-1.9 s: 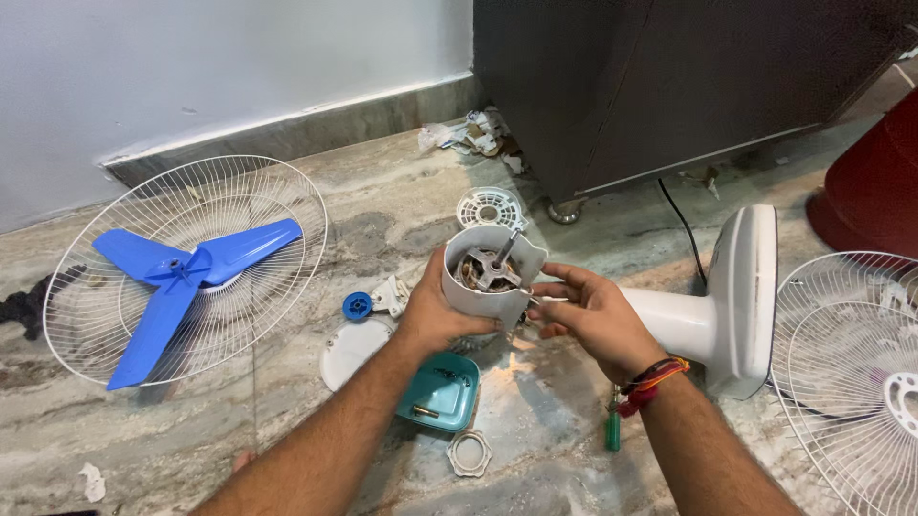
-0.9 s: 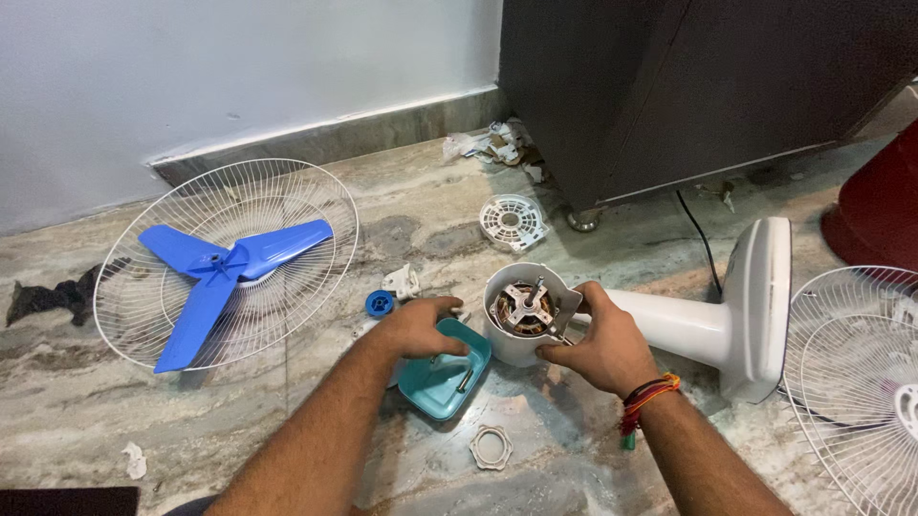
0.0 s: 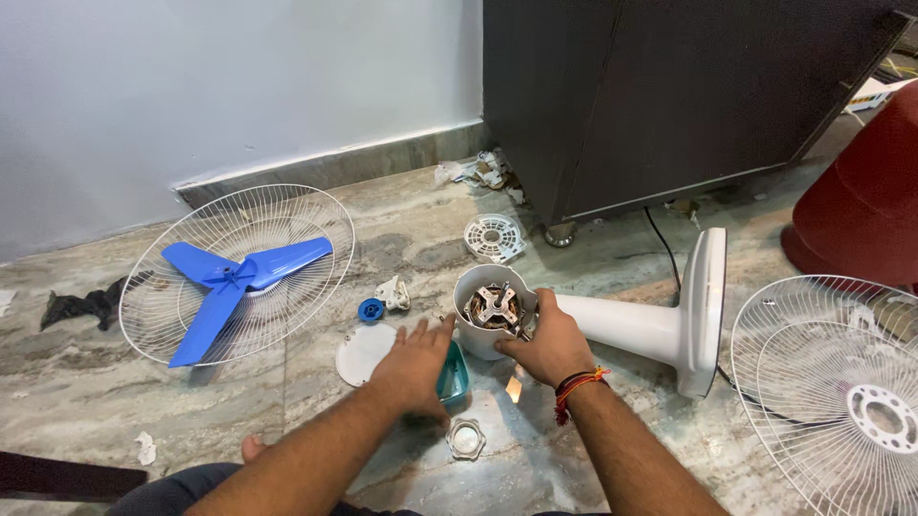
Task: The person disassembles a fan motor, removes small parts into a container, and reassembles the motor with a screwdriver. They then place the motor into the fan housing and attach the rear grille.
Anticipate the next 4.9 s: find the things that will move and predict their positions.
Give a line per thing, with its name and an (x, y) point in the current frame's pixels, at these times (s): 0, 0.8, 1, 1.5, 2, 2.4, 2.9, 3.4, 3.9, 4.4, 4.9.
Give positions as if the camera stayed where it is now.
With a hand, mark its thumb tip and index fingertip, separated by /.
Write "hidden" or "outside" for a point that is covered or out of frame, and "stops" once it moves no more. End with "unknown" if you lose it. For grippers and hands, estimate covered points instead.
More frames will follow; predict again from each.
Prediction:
fan motor in white housing: (492, 310) (471, 277) (470, 262) (468, 260) (468, 262) (463, 262) (473, 285) (482, 305) (482, 305) (478, 300) (475, 301)
white vented motor cover: (493, 238) (493, 238) (493, 238) (493, 238) (489, 225) (498, 231) (587, 282) (526, 283) (526, 272) (528, 277) (506, 279)
left hand: (461, 413)/(444, 311) (487, 265)/(492, 253) (486, 259)/(492, 253) (479, 258)/(485, 259) (485, 260)/(490, 259) (477, 257)/(486, 258) (493, 278)/(495, 267) (503, 263)/(496, 248) (483, 248)/(475, 254) (482, 268)/(488, 256) (474, 255)/(469, 248)
right hand: (499, 347)/(533, 299) (530, 252)/(521, 242) (517, 238)/(513, 228) (514, 247)/(517, 245) (488, 263)/(465, 217) (504, 235)/(503, 218) (586, 272)/(592, 269) (534, 271)/(547, 227) (542, 273)/(552, 243) (551, 277)/(553, 260) (519, 284)/(532, 261)

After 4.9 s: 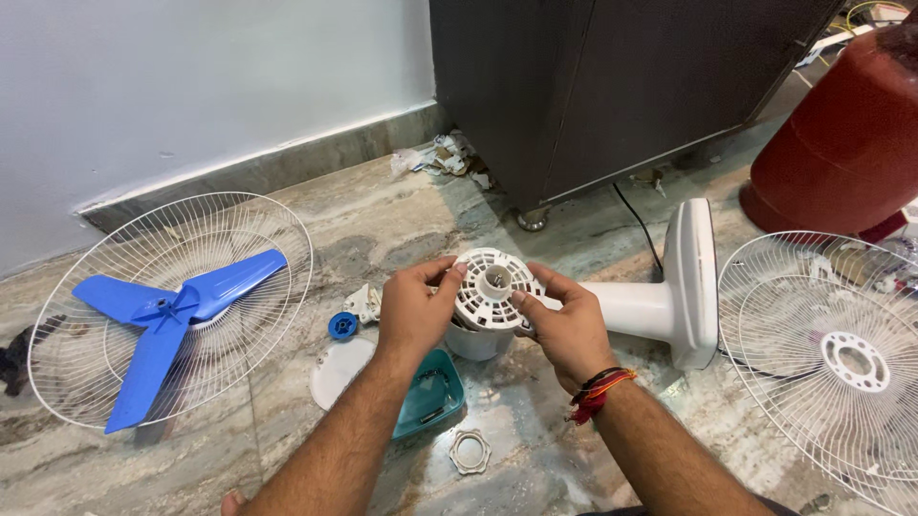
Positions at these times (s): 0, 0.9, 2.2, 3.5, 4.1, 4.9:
fan motor in white housing: (478, 330) (469, 322) (469, 318) (462, 311) (463, 317) (469, 330)
white vented motor cover: (495, 288) (479, 295) (480, 297) (473, 297) (472, 305) (470, 314)
left hand: (462, 270)/(454, 261) (440, 278)/(440, 272) (450, 266)/(466, 260) (467, 261)/(475, 259) (470, 257)/(476, 254) (483, 278)/(494, 268)
right hand: (515, 297)/(524, 268) (484, 350)/(511, 262) (486, 346)/(513, 274) (483, 341)/(499, 274) (483, 345)/(498, 276) (503, 301)/(497, 291)

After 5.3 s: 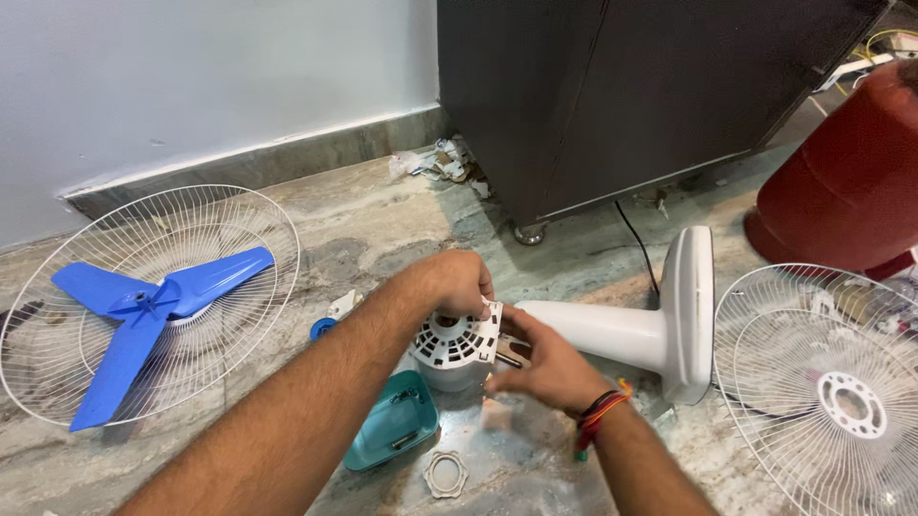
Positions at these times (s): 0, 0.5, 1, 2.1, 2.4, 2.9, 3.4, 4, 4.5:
fan motor in white housing: (456, 357) (458, 355) (460, 357) (464, 361) (462, 362) (463, 364) (472, 361) (467, 348) (467, 340)
white vented motor cover: (458, 334) (457, 329) (461, 332) (477, 332) (477, 331) (480, 332) (475, 325) (467, 320) (469, 320)
left hand: (486, 317)/(488, 303) (488, 314)/(495, 302) (495, 314)/(499, 301) (485, 382)/(504, 301) (480, 384)/(500, 300) (482, 391)/(508, 308) (497, 378)/(439, 272) (495, 368)/(444, 277) (491, 371)/(453, 272)
right hand: (487, 386)/(488, 307) (480, 375)/(496, 320) (478, 367)/(487, 318) (481, 379)/(497, 316) (482, 380)/(502, 311) (507, 338)/(503, 307) (511, 340)/(511, 297) (508, 319)/(503, 313) (513, 318)/(511, 302)

